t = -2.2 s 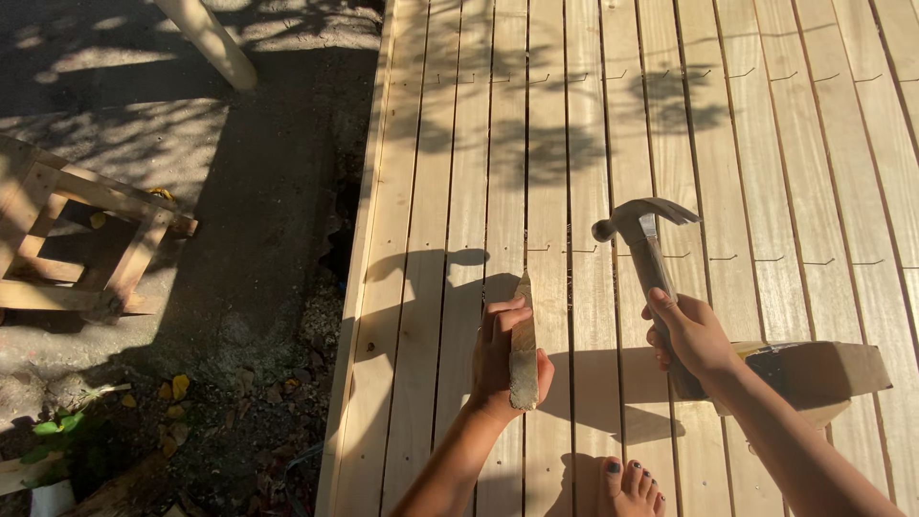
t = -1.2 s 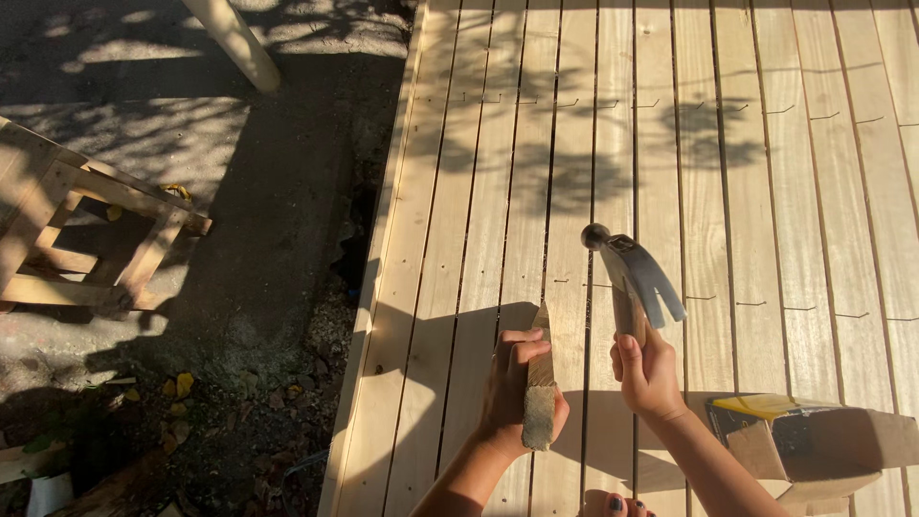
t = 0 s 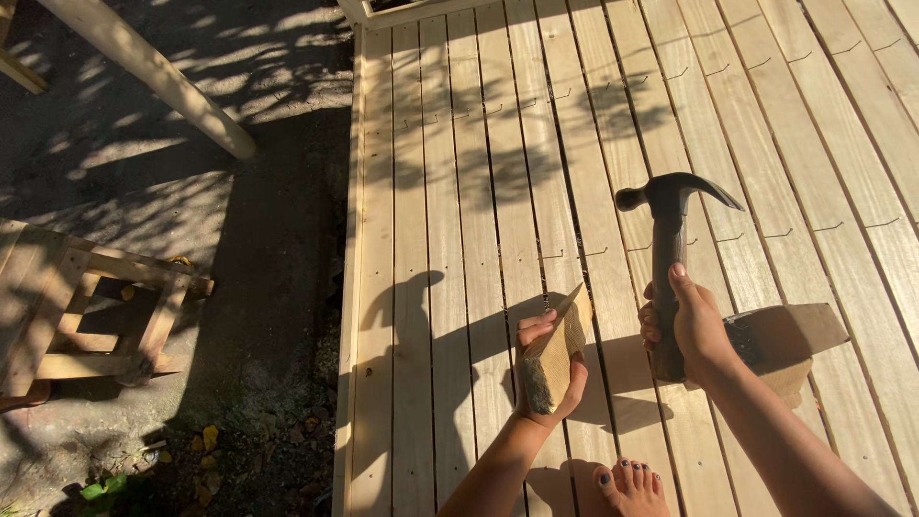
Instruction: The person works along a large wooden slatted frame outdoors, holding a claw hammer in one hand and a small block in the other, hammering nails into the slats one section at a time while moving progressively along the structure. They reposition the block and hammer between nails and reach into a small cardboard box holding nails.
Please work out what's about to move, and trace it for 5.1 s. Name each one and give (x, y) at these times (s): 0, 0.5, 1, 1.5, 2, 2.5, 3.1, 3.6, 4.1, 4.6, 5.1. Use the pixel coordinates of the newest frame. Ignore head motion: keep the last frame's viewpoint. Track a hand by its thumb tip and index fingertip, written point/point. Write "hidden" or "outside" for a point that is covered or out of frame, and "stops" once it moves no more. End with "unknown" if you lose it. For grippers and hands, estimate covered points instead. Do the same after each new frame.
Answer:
claw hammer with wooden handle: (668, 241) (674, 221) (777, 371) (696, 236) (609, 218) (634, 227) (630, 209) (638, 229) (614, 244) (740, 199) (765, 268)
wooden wedge block: (556, 352) (623, 359) (626, 311) (625, 333) (623, 338) (626, 341) (630, 346) (630, 346) (620, 329) (525, 157) (615, 262)
left hand: (573, 355)/(551, 324) (638, 360)/(620, 333) (647, 314)/(610, 278) (634, 333)/(610, 302) (625, 324)/(608, 305) (631, 336)/(608, 309) (638, 346)/(612, 316) (635, 338)/(613, 311) (636, 331)/(613, 293) (539, 190)/(515, 166) (611, 290)/(599, 265)
right hand: (677, 265)/(652, 297) (690, 254)/(673, 282) (800, 406)/(805, 372) (707, 270)/(727, 291) (633, 239)/(652, 266) (654, 251)/(672, 276) (647, 236)/(648, 257) (641, 251)/(649, 269) (628, 252)/(656, 277) (730, 259)/(750, 276) (744, 321)/(778, 324)

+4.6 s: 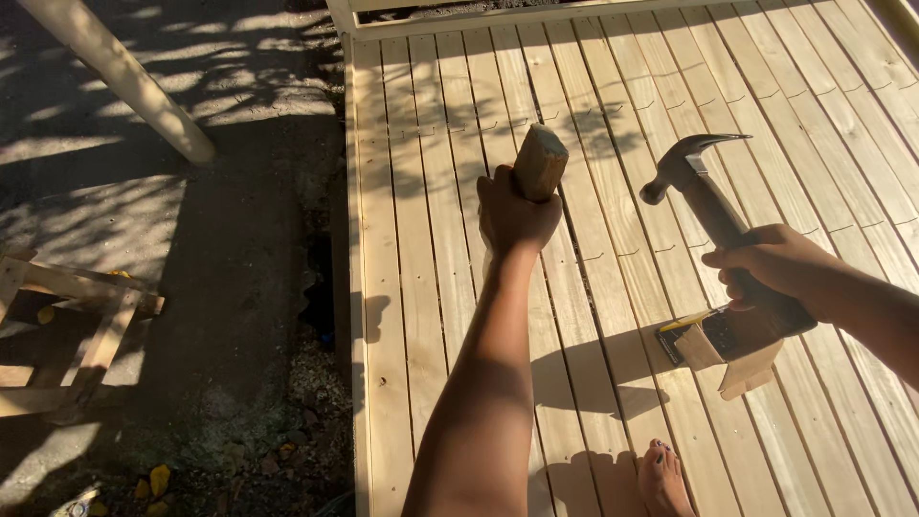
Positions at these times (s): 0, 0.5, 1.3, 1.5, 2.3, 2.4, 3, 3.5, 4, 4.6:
claw hammer with wooden handle: (715, 211) (725, 270) (696, 261) (593, 262) (544, 309) (600, 305) (687, 313) (779, 384) (726, 347) (764, 330)
wooden wedge block: (537, 169) (609, 266) (498, 240) (434, 276) (416, 193) (474, 193) (585, 291) (659, 296) (657, 288) (649, 279)
small cardboard box of nails: (725, 342) (725, 342) (682, 312) (586, 311) (440, 388) stops
left hand: (550, 200)/(527, 178) (609, 291)/(592, 270) (505, 240)/(472, 226) (450, 259)/(424, 262) (450, 206)/(408, 176) (515, 211)/(487, 212) (598, 295)/(582, 265) (673, 297)/(654, 268) (671, 288)/(654, 262) (656, 306)/(628, 258)
right hand: (710, 261)/(724, 276) (712, 316)/(737, 318) (641, 298)/(659, 292) (558, 308)/(570, 294) (508, 331)/(522, 346) (566, 330)/(577, 337) (665, 360)/(675, 361) (792, 411)/(754, 391) (739, 378)/(720, 406) (754, 366)/(726, 381)

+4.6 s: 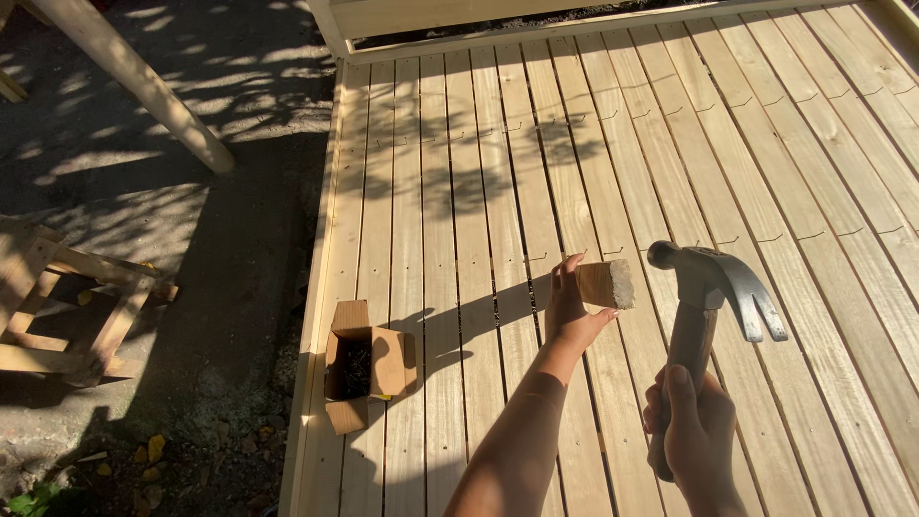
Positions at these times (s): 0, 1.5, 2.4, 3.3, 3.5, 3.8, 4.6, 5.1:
claw hammer with wooden handle: (694, 330) (655, 288) (695, 332) (701, 360) (668, 348) (726, 345) (589, 290) (573, 274)
wooden wedge block: (602, 283) (577, 387) (588, 338) (616, 290) (613, 290) (609, 286) (597, 285) (597, 285)
left hand: (610, 310)/(580, 261) (538, 385)/(528, 326) (597, 375)/(599, 336) (627, 317)/(620, 269) (624, 311)/(617, 263) (621, 309)/(611, 260) (560, 379)/(557, 342) (567, 390)/(569, 355)
right hand: (678, 366)/(658, 383) (640, 312)/(627, 328) (656, 350)/(658, 365) (682, 402)/(669, 417) (664, 381)/(663, 404) (694, 378)/(681, 393) (572, 325)/(579, 337) (563, 291)/(577, 307)

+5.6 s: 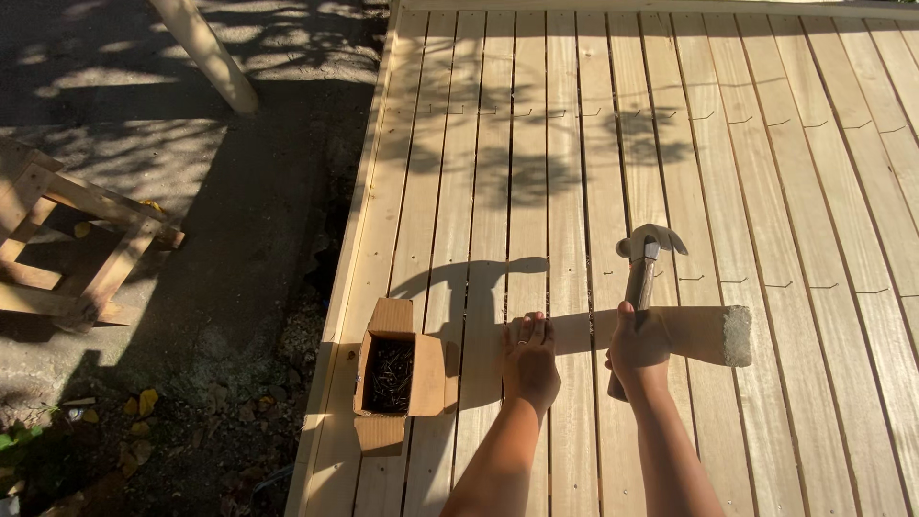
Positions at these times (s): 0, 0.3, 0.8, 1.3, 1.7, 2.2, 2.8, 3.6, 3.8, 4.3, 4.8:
claw hammer with wooden handle: (640, 280) (623, 291) (632, 273) (724, 297) (720, 270) (749, 251) (648, 290) (803, 357) (842, 374) (761, 448) (821, 488)
wooden wedge block: (696, 333) (696, 333) (696, 333) (696, 333) (696, 333) (696, 333) (696, 333) (693, 353) (700, 366) (751, 370) (751, 360)
left hand: (543, 354)/(547, 319) (543, 361)/(548, 322) (553, 359)/(546, 309) (593, 349)/(584, 272) (559, 367)/(534, 304) (556, 397)/(538, 330) (576, 370)/(542, 303) (636, 336)/(634, 296) (652, 350)/(645, 311) (720, 355)/(699, 315) (725, 345)/(698, 310)
right hand: (623, 306)/(621, 330) (609, 310)/(610, 335) (629, 280)/(625, 311) (703, 328)/(718, 344) (719, 314)/(717, 322) (744, 284)/(729, 304) (652, 313)/(665, 327) (808, 374)/(780, 394) (845, 402)/(812, 415) (786, 498)/(781, 473) (792, 491)/(804, 460)

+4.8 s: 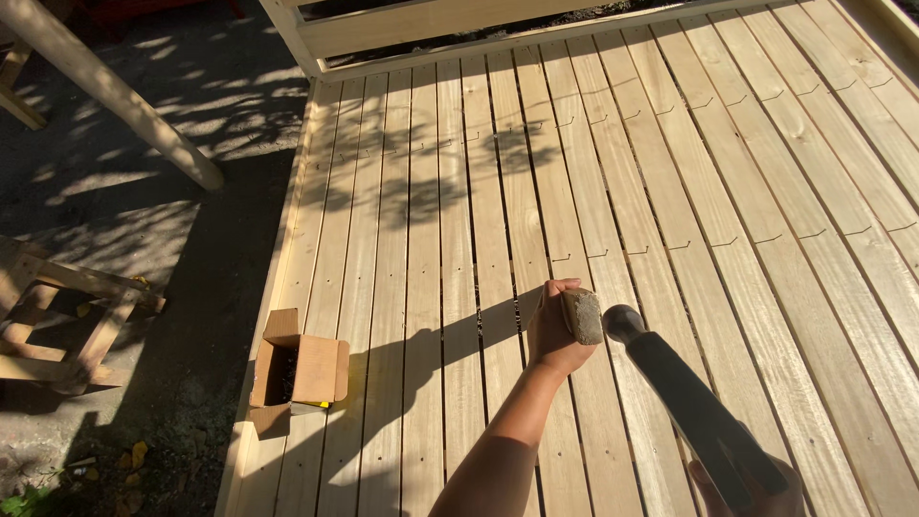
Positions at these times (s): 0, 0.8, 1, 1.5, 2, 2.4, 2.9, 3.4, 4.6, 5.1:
claw hammer with wooden handle: (704, 431) (769, 189) (594, 272) (593, 282) (625, 279) (554, 282) (664, 335) (728, 351) (769, 479) (703, 323)
wooden wedge block: (577, 313) (574, 324) (574, 322) (575, 325) (524, 336) (509, 336) (556, 321) (586, 338) (639, 320) (615, 322)
left hand: (603, 314)/(572, 286) (586, 340)/(563, 302) (589, 345)/(565, 305) (595, 351)/(568, 310) (540, 351)/(525, 318) (523, 356)/(505, 322) (563, 336)/(542, 304) (585, 342)/(572, 311) (651, 322)/(620, 289) (627, 329)/(599, 293)
right hand: (677, 437)/(691, 409) (729, 261)/(719, 242) (598, 276)/(611, 293) (593, 302)/(610, 315) (627, 292)/(622, 317) (554, 298)/(572, 309) (669, 351)/(662, 376) (732, 389)/(714, 404) (764, 483)/(760, 444) (690, 350)/(690, 376)

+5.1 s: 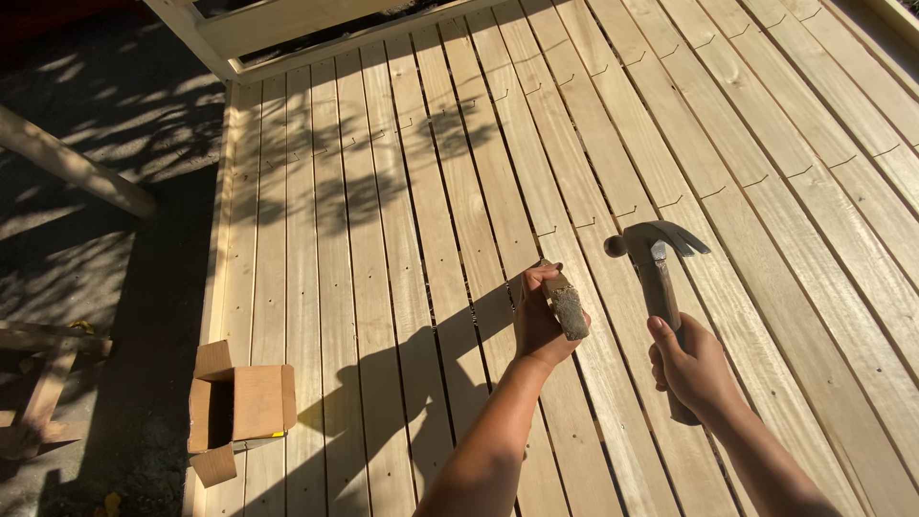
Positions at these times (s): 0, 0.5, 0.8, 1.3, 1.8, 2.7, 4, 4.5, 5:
claw hammer with wooden handle: (658, 287) (589, 246) (628, 184) (615, 263) (543, 256) (654, 186) (685, 154) (623, 194) (690, 196)
wooden wedge block: (563, 304) (568, 313) (574, 319) (540, 340) (494, 331) (499, 120) (502, 162) (515, 218) (562, 261)
left hand: (585, 305)/(552, 272) (593, 320)/(557, 283) (597, 327)/(563, 289) (559, 346)/(539, 317) (516, 339)/(491, 308) (489, 157)/(484, 101) (537, 186)/(485, 138) (546, 244)/(493, 192) (580, 266)/(556, 237)
right hand: (648, 317)/(652, 342) (579, 258)/(601, 266) (629, 223)/(632, 238) (619, 267)/(607, 289) (545, 265)/(563, 271) (621, 216)/(633, 222) (654, 180)/(663, 184) (593, 214)/(598, 217) (689, 236)/(702, 235)

